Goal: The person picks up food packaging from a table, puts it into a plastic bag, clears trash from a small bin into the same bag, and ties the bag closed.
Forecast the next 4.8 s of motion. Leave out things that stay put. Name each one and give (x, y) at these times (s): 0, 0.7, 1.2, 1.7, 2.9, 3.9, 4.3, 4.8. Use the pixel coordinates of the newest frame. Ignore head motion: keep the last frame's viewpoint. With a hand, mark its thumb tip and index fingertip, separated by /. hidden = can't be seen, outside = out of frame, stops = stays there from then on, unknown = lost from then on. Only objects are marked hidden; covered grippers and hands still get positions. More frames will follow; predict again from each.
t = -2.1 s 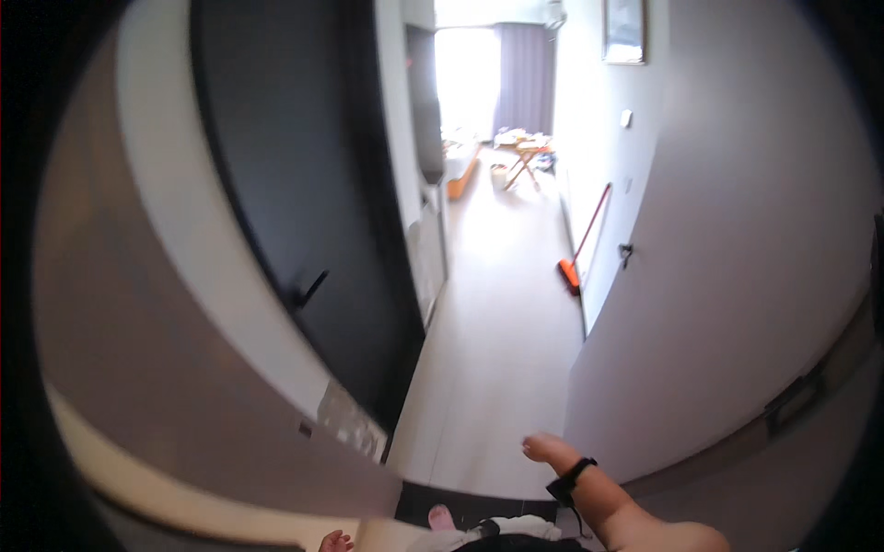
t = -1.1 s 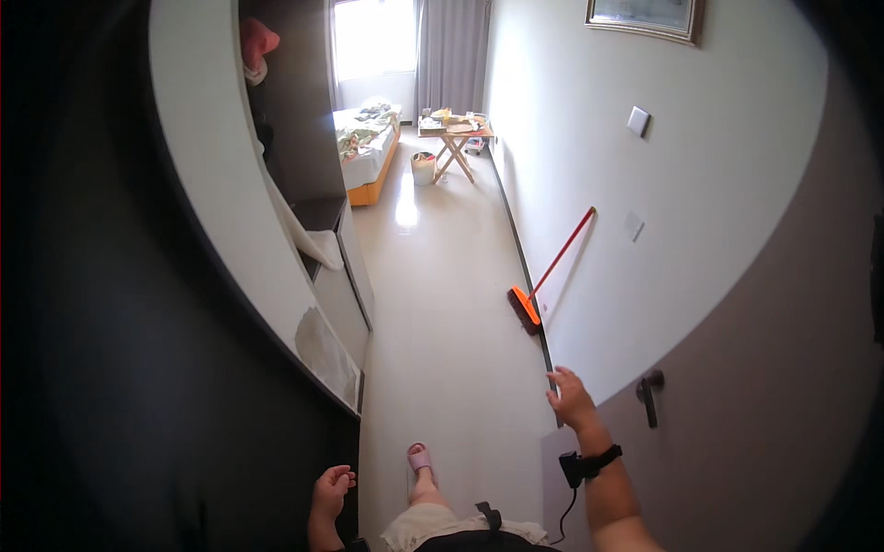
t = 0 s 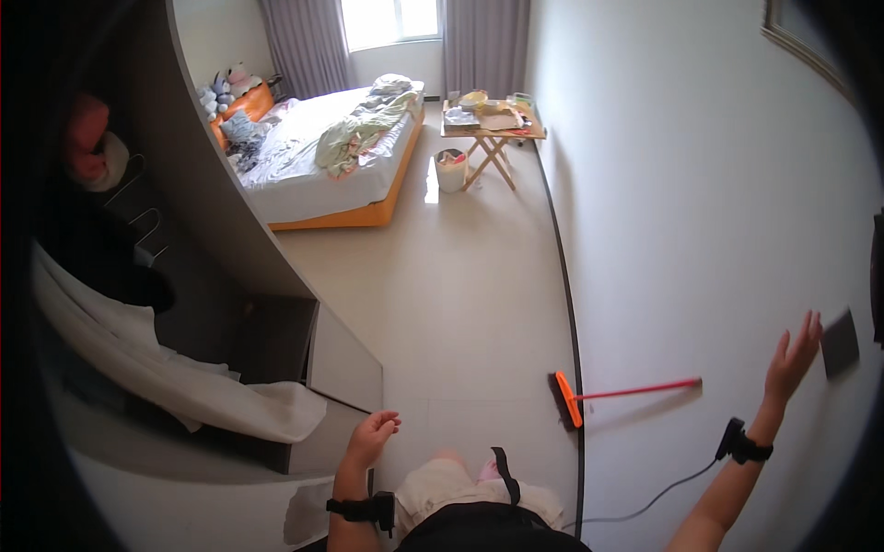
left hand: (392, 423)/(396, 415) (417, 248)/(420, 249) (438, 239)/(440, 239) (506, 224)/(506, 227) (370, 175)/(373, 177) (381, 111)/(383, 113) (373, 94)/(376, 96) (388, 84)/(389, 86)

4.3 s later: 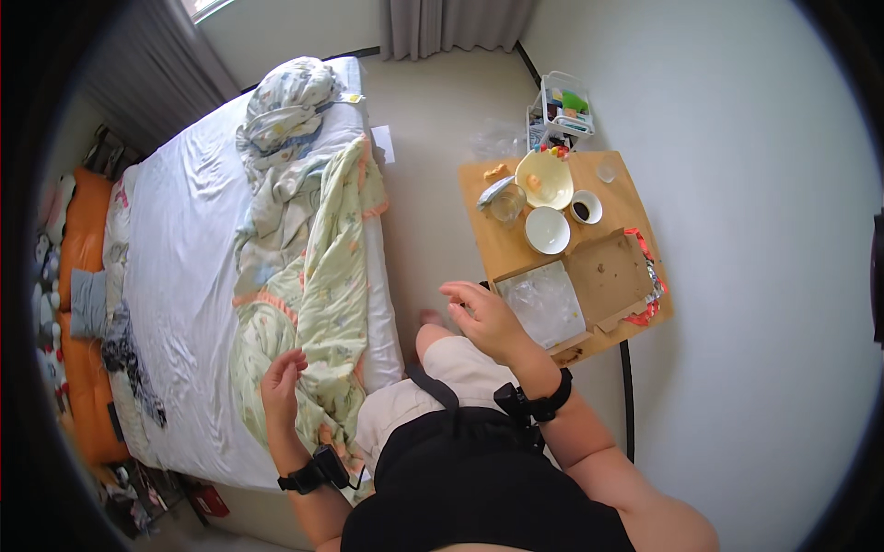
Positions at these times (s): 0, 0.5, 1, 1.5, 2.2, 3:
left hand: (293, 362)/(299, 352) (291, 225)/(297, 221) (399, 94)/(406, 95) (388, 23)/(392, 26) (338, 12)/(340, 14) (279, 19)/(278, 20)
right hand: (455, 306)/(449, 290) (430, 167)/(424, 161) (505, 141)/(501, 141) (475, 41)/(474, 43) outside unknown

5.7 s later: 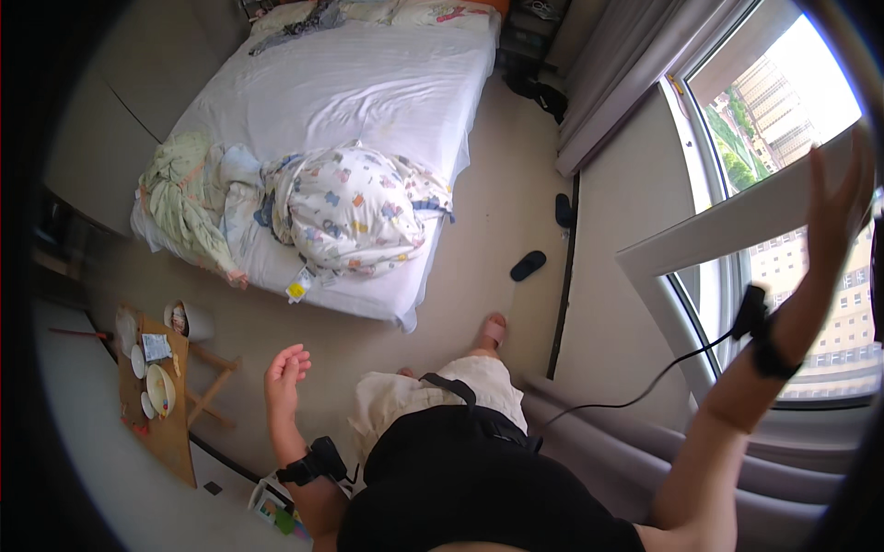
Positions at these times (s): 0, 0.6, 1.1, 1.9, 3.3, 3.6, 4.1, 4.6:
white-framed window sash: (767, 283) (696, 438) outside stops
white printed snack pouch: (156, 346) (156, 346) (156, 346) (156, 346) (167, 340) (176, 345) (140, 352) (155, 351)
empty white bowl: (138, 362) (138, 362) (138, 362) (138, 362) (138, 362) (138, 362) (138, 362) (156, 358)
left hand: (295, 354)/(302, 344) (317, 348)/(325, 339) (306, 384)/(311, 374) (255, 442)/(255, 434) (171, 428)/(174, 427) (173, 424)/(178, 424) (170, 397)/(175, 398) (183, 392)/(190, 394)
right hand: (794, 179)/(850, 169) (748, 415)/(817, 470) (495, 392)/(539, 346) (229, 261)/(216, 253) (161, 330)/(157, 327) (168, 334)/(168, 332) (133, 349)/(135, 346) (151, 338)/(152, 337)

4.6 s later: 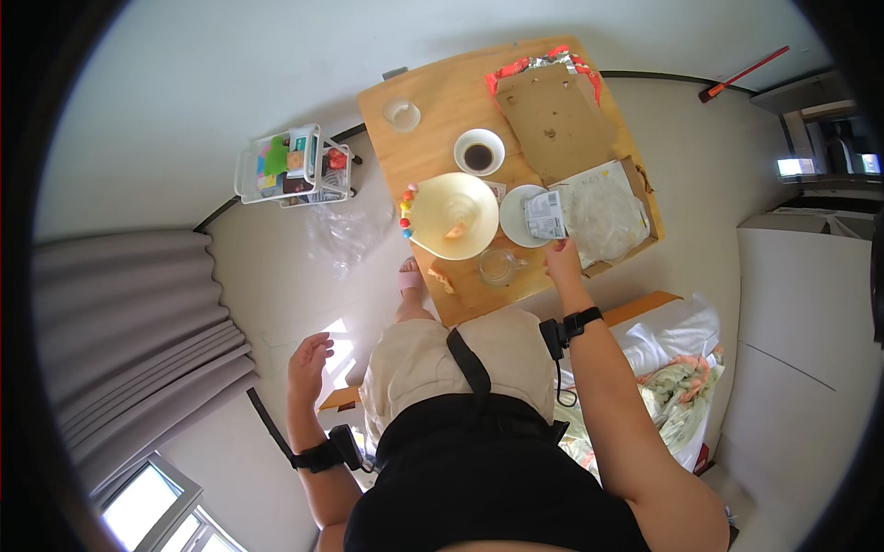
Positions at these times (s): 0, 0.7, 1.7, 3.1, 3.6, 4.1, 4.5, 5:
white printed snack pouch: (544, 215) (555, 213) (480, 92) (477, 81) stops
empty white bowl: (526, 215) (531, 216) (458, 99) (452, 86) stops
yellow bowl with colorful beads: (453, 217) (453, 217) (453, 217) (453, 214) (402, 171) (414, 159) stops
glass mug with handle: (497, 266) (497, 266) (497, 266) (499, 282) (499, 282) (488, 254) (475, 234) (478, 231)
pizza crust piece: (441, 279) (441, 279) (441, 279) (441, 279) (441, 279) (441, 279) (446, 289) (541, 277)
left hand: (323, 346)/(328, 336) (340, 307)/(345, 300) (337, 260)/(343, 260) (431, 250)/(430, 245) (379, 207)/(380, 205) (409, 234)/(411, 230) (438, 289)/(443, 279) (531, 285)/(526, 277)
right hand: (549, 241)/(555, 236) (547, 239)/(542, 232) (485, 122)/(479, 122) (515, 303)/(520, 302) (515, 306)/(520, 307) (505, 285)/(509, 288) (514, 265)/(521, 251) (601, 265)/(608, 247)

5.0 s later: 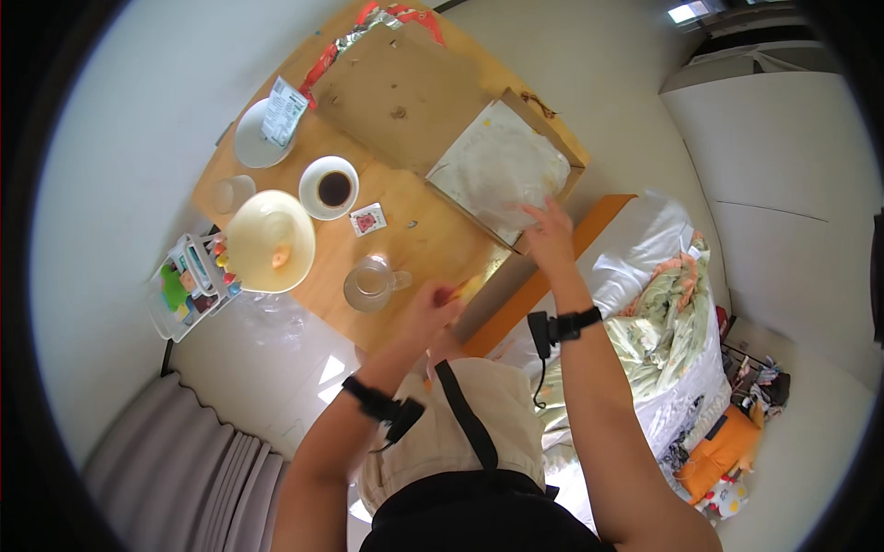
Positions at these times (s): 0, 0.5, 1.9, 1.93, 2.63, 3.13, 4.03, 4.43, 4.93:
pizza crust piece: (467, 287) (511, 207) stops
small red and white sauce packet: (367, 219) (374, 215) (469, 110) stops
left hand: (459, 302)/(451, 291) (375, 236)/(365, 208) (454, 225)/(445, 222) (450, 237)/(444, 235) (362, 390)/(350, 367) (335, 436)/(333, 422) (487, 313)/(479, 301) (578, 231)/(568, 224) (566, 182)/(559, 180)
right hand: (530, 230)/(529, 205) (559, 304)/(560, 286) (546, 305)/(545, 290) (546, 305)/(544, 290) (530, 330)/(525, 323) (557, 351)/(553, 341) (641, 249)/(636, 242) (645, 281)/(643, 272) (662, 268)/(659, 260)

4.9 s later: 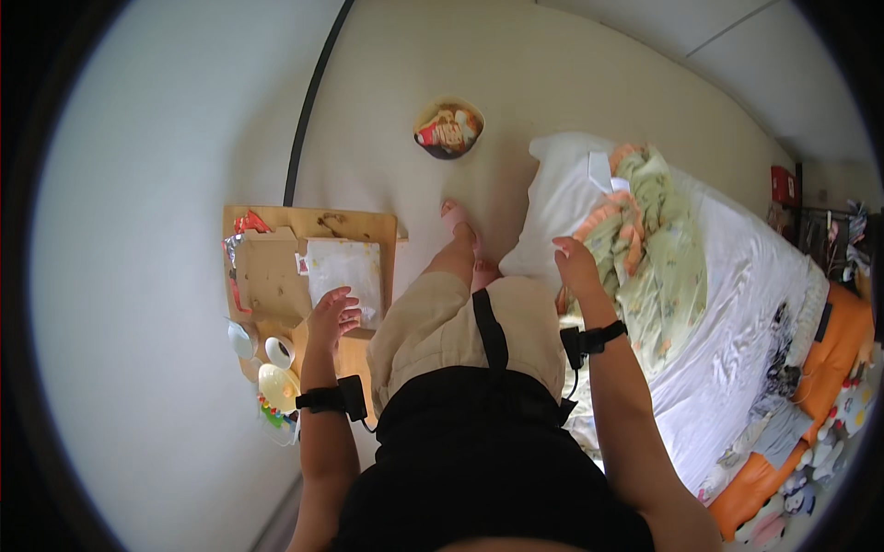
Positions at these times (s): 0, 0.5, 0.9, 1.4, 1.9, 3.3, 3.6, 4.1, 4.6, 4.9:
left hand: (343, 298)/(349, 290) (327, 251)/(333, 246) (319, 259)/(325, 254) (340, 246)/(344, 245) (369, 214)/(375, 215) (418, 255)/(417, 256) (417, 249)/(418, 253) (402, 207)/(408, 212) (403, 211)/(408, 215) (418, 230)/(422, 233)
right hand: (558, 251)/(556, 241) (533, 174)/(531, 167) (495, 111)/(494, 110) (453, 45)/(452, 49) (460, 11)/(460, 16) (263, 142)/(265, 143) (250, 202)/(251, 208) (254, 249)/(256, 260) (309, 237)/(310, 238) (318, 243)/(315, 237)

